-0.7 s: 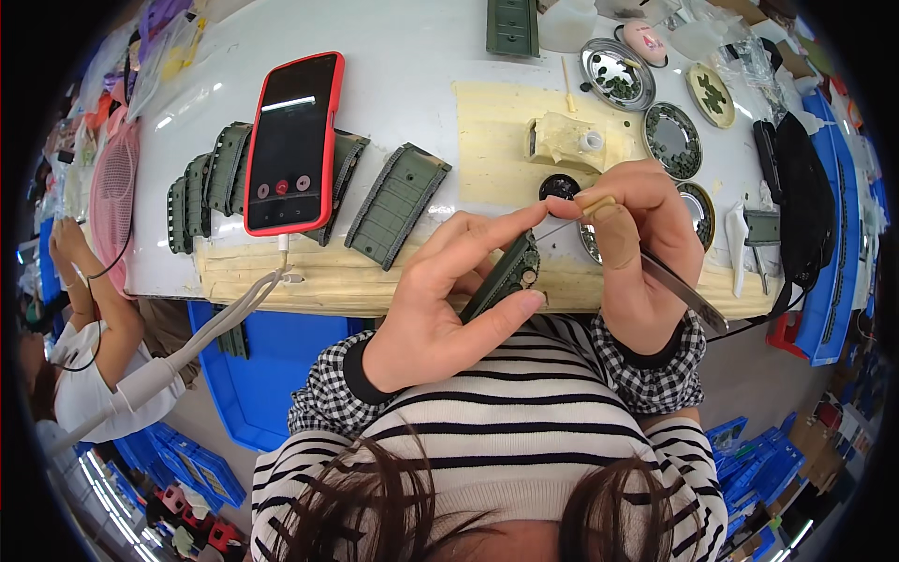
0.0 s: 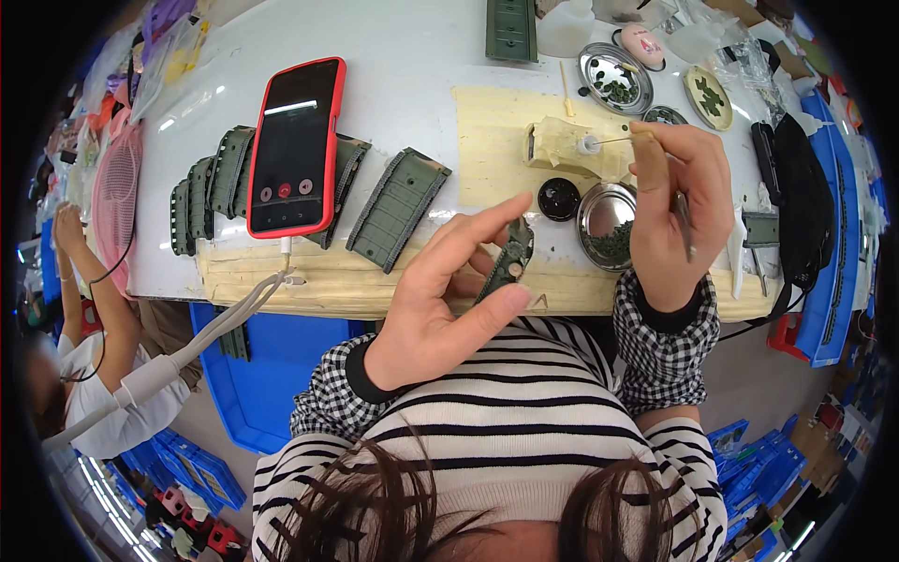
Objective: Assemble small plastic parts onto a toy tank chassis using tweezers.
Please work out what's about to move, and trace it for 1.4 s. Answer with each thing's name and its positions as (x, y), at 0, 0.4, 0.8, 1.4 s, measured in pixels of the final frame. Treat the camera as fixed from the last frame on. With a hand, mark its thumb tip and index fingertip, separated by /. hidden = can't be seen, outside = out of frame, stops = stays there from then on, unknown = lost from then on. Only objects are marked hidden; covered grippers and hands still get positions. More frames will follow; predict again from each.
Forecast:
green toy tank chassis: (507, 263) (508, 261) (519, 275) (513, 289)
metal tweezers: (684, 225) (663, 268) (625, 350) (668, 332)
thin glue applicator needle: (625, 138) (599, 138) stops
left hand: (519, 294)/(515, 201) (461, 234)/(524, 210) (465, 226)/(542, 232) (503, 278)/(536, 232)
right hand: (634, 145)/(643, 132) (610, 187)/(630, 144) (552, 291)/(575, 225) (595, 280)/(627, 214)

